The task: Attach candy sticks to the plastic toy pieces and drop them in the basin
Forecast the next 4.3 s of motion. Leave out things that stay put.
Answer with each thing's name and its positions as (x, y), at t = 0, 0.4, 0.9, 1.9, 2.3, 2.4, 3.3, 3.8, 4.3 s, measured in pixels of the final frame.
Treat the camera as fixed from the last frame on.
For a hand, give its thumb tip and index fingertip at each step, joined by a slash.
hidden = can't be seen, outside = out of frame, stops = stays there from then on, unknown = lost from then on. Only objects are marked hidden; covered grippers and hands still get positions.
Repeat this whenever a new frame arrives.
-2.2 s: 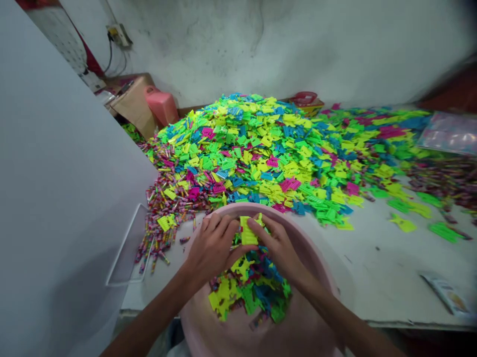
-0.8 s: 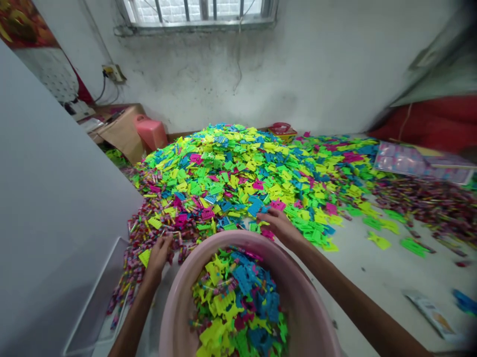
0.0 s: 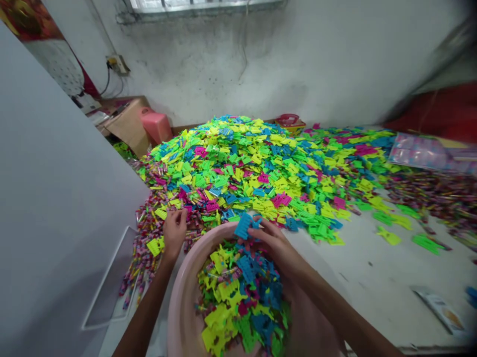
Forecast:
blue plastic toy piece: (245, 226) (240, 241) (252, 265) (242, 263) (245, 266) (247, 264) (241, 275) stops
green plastic toy piece: hidden hidden hidden hidden hidden hidden hidden (261, 202) (250, 245)
wrapped candy stick: (181, 210) (206, 224) (232, 241) (229, 252) (234, 262) (234, 261) hidden hidden hidden
wrapped candy stick: hidden hidden hidden hidden hidden hidden (195, 237) (200, 239) (229, 238)
left hand: (186, 209)/(187, 214) (208, 219)/(204, 220) (230, 237)/(237, 235) (239, 265)/(231, 245) (249, 279)/(234, 265) (249, 277)/(235, 264) (203, 236)/(200, 233) (210, 235)/(208, 235) (227, 241)/(230, 226)
right hand: (248, 229)/(245, 221) (245, 238)/(240, 230) (247, 250)/(250, 254) (238, 246)/(241, 255) (242, 247)/(245, 258) (242, 245)/(244, 255) (254, 217)/(254, 210) (253, 203)/(254, 201) (247, 242)/(240, 235)

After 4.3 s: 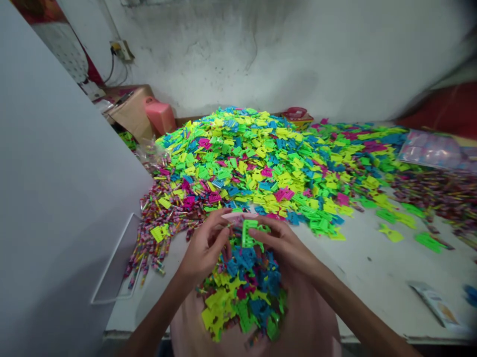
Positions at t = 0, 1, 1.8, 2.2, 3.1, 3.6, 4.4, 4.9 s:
green plastic toy piece: (252, 233) (254, 238) (253, 246) (253, 247) (248, 243) hidden hidden hidden
yellow plastic toy piece: hidden hidden hidden hidden hidden hidden (268, 201) (249, 223)
wrapped candy stick: (232, 225) (232, 229) (234, 230) (236, 236) (236, 245) hidden hidden hidden
wrapped candy stick: hidden hidden hidden hidden hidden hidden (187, 228) (204, 220)
left hand: (230, 227)/(233, 215) (234, 227)/(238, 223) (238, 229)/(239, 226) (239, 236)/(239, 235) (250, 261)/(238, 241) (196, 229)/(197, 227) (189, 219)/(188, 222) (205, 210)/(203, 213)
right hand: (249, 230)/(242, 224) (246, 244)/(246, 239) (243, 245)/(242, 239) (247, 242)/(254, 250) (243, 236)/(241, 242) (271, 209)/(268, 206) (272, 199)/(272, 197) (248, 221)/(250, 221)

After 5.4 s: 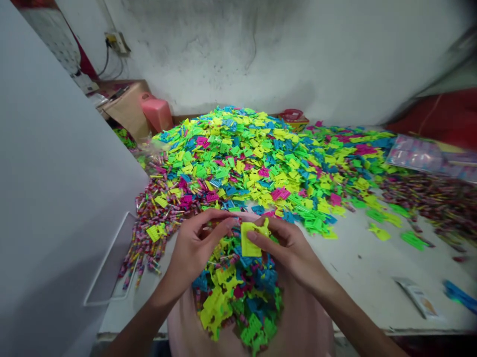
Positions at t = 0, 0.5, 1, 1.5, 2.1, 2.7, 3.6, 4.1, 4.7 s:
yellow plastic toy piece: (253, 239) (252, 244) (243, 247) (250, 244) (244, 249) stops
blue plastic toy piece: hidden hidden hidden hidden hidden (259, 194) (248, 227) (248, 237) (245, 250)
wrapped candy stick: (234, 222) (233, 234) (229, 247) (229, 243) (229, 257) hidden hidden hidden hidden
wrapped candy stick: hidden hidden hidden hidden hidden (197, 223) (231, 219) (235, 223) (231, 237)
left hand: (234, 221)/(235, 221) (234, 231)/(235, 240) (249, 264)/(231, 229) (233, 244)/(217, 226) (198, 229)/(197, 225) (203, 225)/(203, 225) (231, 221)/(233, 219) (233, 222)/(239, 218) (228, 239)/(236, 233)
right hand: (247, 230)/(253, 238) (246, 239)/(249, 244) (239, 237)/(236, 243) (257, 231)/(250, 240) (256, 210)/(254, 201) (250, 193)/(250, 194) (244, 233)/(243, 228) (244, 234)/(246, 234) (240, 244)/(245, 244)

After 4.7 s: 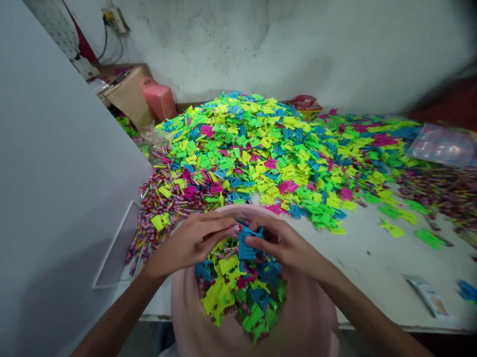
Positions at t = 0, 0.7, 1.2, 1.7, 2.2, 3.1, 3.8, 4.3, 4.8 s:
blue plastic toy piece: (249, 242) (247, 238) (237, 279) stops
green plastic toy piece: hidden hidden hidden hidden (251, 196) (260, 238) (255, 230) (263, 225) (263, 228)
wrapped candy stick: (235, 229) (235, 238) (222, 266) stops
wrapped candy stick: hidden hidden hidden hidden (188, 212) (235, 223) (239, 220) stops
left hand: (233, 232)/(241, 226) (249, 256)/(237, 234) (204, 218)/(204, 213) (205, 212)/(206, 207) (196, 192)/(196, 205) (243, 222)/(242, 220) (245, 221)/(247, 215) (248, 221)/(248, 217) (244, 221)/(243, 218)
right hand: (244, 237)/(250, 237) (243, 233)/(249, 235) (243, 197)/(243, 195) (242, 193)/(250, 194) (252, 189)/(256, 189) (253, 236)/(241, 221) (261, 227)/(249, 211) (260, 224)/(254, 216) (260, 226)/(257, 224)

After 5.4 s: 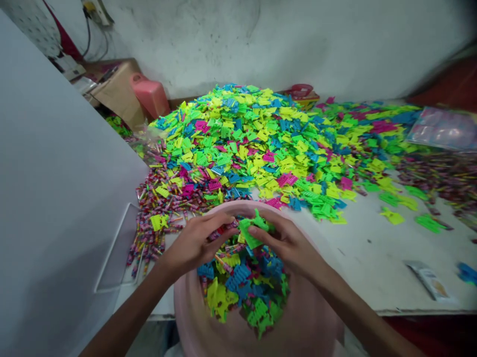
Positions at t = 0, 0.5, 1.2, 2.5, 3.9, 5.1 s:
green plastic toy piece: (254, 230) (265, 225) (260, 229) (251, 289) hidden hidden
magenta plastic toy piece: hidden hidden hidden hidden (268, 215) (272, 232)
wrapped candy stick: (232, 227) (241, 226) (249, 251) hidden hidden hidden
bunch of wrapped candy sticks: hidden hidden hidden hidden (229, 216) (236, 233)
left hand: (234, 233)/(238, 224) (249, 229)/(246, 228) (252, 244)/(254, 241) unknown
right hand: (248, 227)/(241, 218) (263, 196)/(250, 217) (257, 197)/(259, 224) (279, 201)/(267, 188) (262, 212)/(261, 211) (270, 197)/(254, 195)

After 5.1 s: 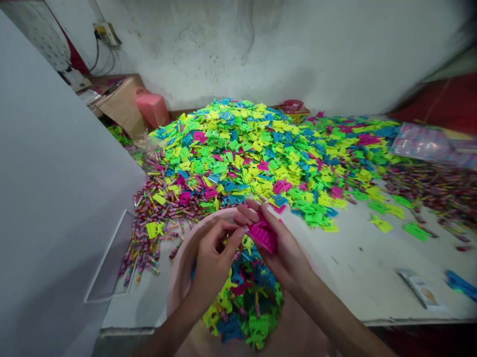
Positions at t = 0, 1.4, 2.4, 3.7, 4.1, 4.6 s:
magenta plastic toy piece: (263, 237) (266, 236) (263, 230) (259, 244) (257, 245) (232, 284)
bunch of wrapped candy sticks: (230, 239) (238, 243) (250, 249) (243, 249) (246, 250) hidden
left hand: (244, 228)/(243, 235) (246, 242)/(241, 247) (258, 249)/(253, 232) (256, 252)/(243, 245) (257, 251)/(252, 245) (204, 222)/(199, 222)
right hand: (260, 204)/(247, 202) (267, 207)/(259, 215) (266, 202)/(260, 207) (261, 215)/(266, 235) (263, 211)/(266, 233) (271, 207)/(258, 209)

